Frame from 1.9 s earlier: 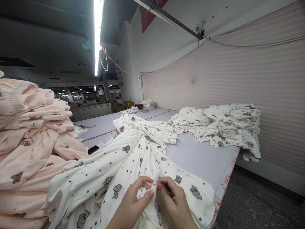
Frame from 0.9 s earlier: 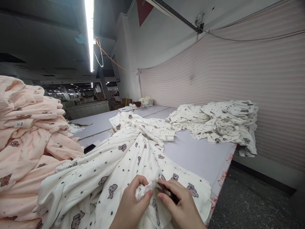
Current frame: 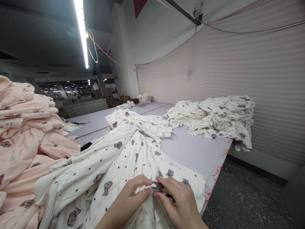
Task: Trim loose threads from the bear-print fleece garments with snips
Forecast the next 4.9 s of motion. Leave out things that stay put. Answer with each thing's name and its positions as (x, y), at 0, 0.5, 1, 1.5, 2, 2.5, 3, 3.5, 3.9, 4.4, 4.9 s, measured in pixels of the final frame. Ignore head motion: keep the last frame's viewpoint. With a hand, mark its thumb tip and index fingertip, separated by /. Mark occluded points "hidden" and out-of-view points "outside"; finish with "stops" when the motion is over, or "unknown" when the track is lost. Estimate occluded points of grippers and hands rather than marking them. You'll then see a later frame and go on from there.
black thread snips: (166, 193) (185, 185) (183, 190) (167, 192) (159, 195) (161, 194) (158, 191) (162, 184) (158, 186) (159, 186) (163, 185)
white bear-print fleece garment: (132, 170) (125, 172) (141, 171) (138, 171) (136, 169) (136, 169) (136, 166) stops
left hand: (150, 188)/(154, 185) (103, 148)/(107, 157) (156, 189)/(159, 195) (145, 195)/(143, 187) (140, 189)/(144, 192) (140, 188)/(145, 190) (147, 179)/(149, 185) (147, 178)/(148, 181) (148, 181)/(151, 184) (148, 180)/(151, 180) (151, 181)/(156, 179)
right hand: (158, 191)/(155, 178) (175, 182)/(177, 187) (176, 186)/(173, 188) (162, 189)/(160, 189) (154, 196)/(150, 196) (156, 193)/(151, 196) (152, 188)/(150, 178) (153, 183)/(153, 181) (152, 184)/(149, 181) (154, 187)/(150, 181) (159, 181)/(155, 180)

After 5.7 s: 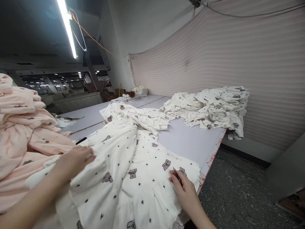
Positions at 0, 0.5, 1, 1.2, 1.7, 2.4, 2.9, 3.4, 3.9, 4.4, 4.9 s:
black thread snips: (178, 177) (169, 200) (206, 191) (199, 182) (194, 187) (188, 185) (180, 178) (181, 180) (185, 181) stops
white bear-print fleece garment: (119, 169) (147, 167) (156, 167) (155, 166) (156, 164) (153, 165) (153, 164) (153, 165) stops
left hand: (92, 154)/(91, 157) (160, 176)/(169, 176) unknown
right hand: (172, 177)/(169, 174) (164, 198)/(155, 203) (202, 187)/(195, 181) (194, 181)/(190, 171) (187, 186)/(184, 181) (183, 185)/(177, 176) (181, 180)/(174, 171) (181, 182)/(175, 171) (181, 180)/(175, 173) (182, 180)/(175, 179) (184, 182)/(178, 178)

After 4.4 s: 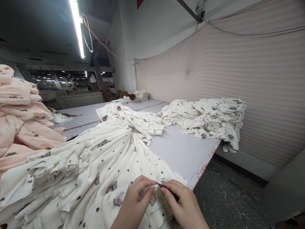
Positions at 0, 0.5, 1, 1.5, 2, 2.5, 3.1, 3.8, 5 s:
black thread snips: (167, 190) (167, 190) (168, 195) (170, 197) (167, 191) (164, 187) (162, 188) (164, 189) (167, 202)
left hand: (154, 186)/(159, 187) (150, 188)/(157, 183) (146, 190)/(155, 194) (146, 191)/(154, 196) (145, 191)/(150, 197) (148, 181)/(148, 175) (151, 180)/(150, 174) (149, 194)/(149, 190) (148, 196)/(154, 205)
right hand: (163, 188)/(157, 186) (165, 190)/(160, 186) (164, 195)/(160, 196) (164, 196)/(159, 199) (160, 190)/(158, 191) (157, 186)/(155, 179) (156, 185)/(152, 181) (156, 191)/(155, 189) (167, 204)/(161, 196)

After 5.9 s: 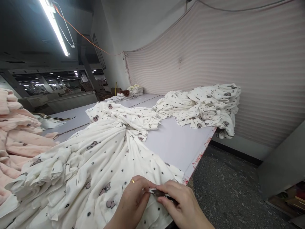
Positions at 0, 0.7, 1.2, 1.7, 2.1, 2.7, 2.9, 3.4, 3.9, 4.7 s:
black thread snips: (162, 195) (177, 175) (182, 186) (166, 171) (153, 186) (148, 188) (147, 186) (148, 189) (147, 189) (142, 173)
white bear-print fleece garment: (127, 170) (134, 168) (138, 170) (134, 168) (129, 165) (122, 165) (122, 165) (122, 165) (121, 164) (115, 162)
left hand: (143, 190)/(149, 193) (142, 168)/(144, 160) (142, 161)/(143, 163) (141, 176)/(142, 162) (131, 172)/(131, 174) (123, 187)/(122, 194) (124, 185)/(123, 193) (124, 184)/(124, 192) (123, 185)/(122, 194) (128, 171)/(133, 168)
right hand: (161, 197)/(155, 190) (173, 173)/(172, 175) (176, 182)/(174, 179) (161, 168)/(159, 171) (149, 185)/(149, 177) (144, 190)/(140, 183) (147, 186)/(142, 183) (146, 189)/(143, 184) (145, 190)/(141, 183) (138, 171)/(135, 169)

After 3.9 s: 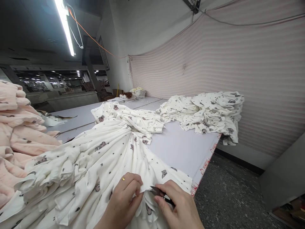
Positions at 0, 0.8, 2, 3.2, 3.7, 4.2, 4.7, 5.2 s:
black thread snips: (162, 194) (155, 177) (186, 190) (181, 192) (172, 197) (167, 197) (166, 197) (168, 192)
white bear-print fleece garment: (133, 167) (127, 165) (133, 173) (139, 172) (138, 172) (136, 172) stops
left hand: (136, 189)/(136, 198) (141, 174)/(145, 172) (137, 163)/(134, 166) (159, 207)/(155, 192) (150, 190)/(154, 190) (150, 190)/(153, 193) (150, 190)/(153, 193) (150, 185)/(152, 188)
right hand: (159, 196)/(154, 188) (152, 175)/(147, 172) (181, 187)/(181, 192) (174, 189)/(173, 197) (173, 201)/(166, 188) (167, 198)/(159, 190) (166, 198)/(158, 191) (163, 188)/(161, 187)

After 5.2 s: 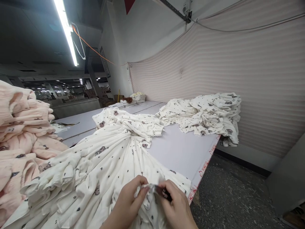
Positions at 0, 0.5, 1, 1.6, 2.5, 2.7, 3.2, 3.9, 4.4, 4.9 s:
black thread snips: (163, 193) (161, 183) (157, 185) (170, 186) (185, 200) (185, 188) (179, 193) (170, 193) (166, 197) (165, 198)
white bear-print fleece garment: (132, 172) (133, 170) (132, 169) (135, 177) (121, 181) (125, 179) (139, 169) (135, 169) stops
left hand: (146, 186)/(148, 189) (151, 183)/(151, 181) (148, 178)/(148, 179) (145, 174)/(144, 177) (95, 146)/(94, 155) (113, 147)/(112, 152) (147, 175)/(146, 178) (143, 188)/(148, 192) (143, 189)/(147, 193) (143, 189)/(146, 195)
right hand: (159, 189)/(157, 188) (155, 180)/(152, 182) (152, 184)/(149, 180) (161, 184)/(160, 181) (180, 196)/(180, 193) (179, 184)/(178, 188) (168, 189)/(170, 179) (165, 195)/(160, 187) (160, 195)/(154, 192) (164, 200)/(159, 193)

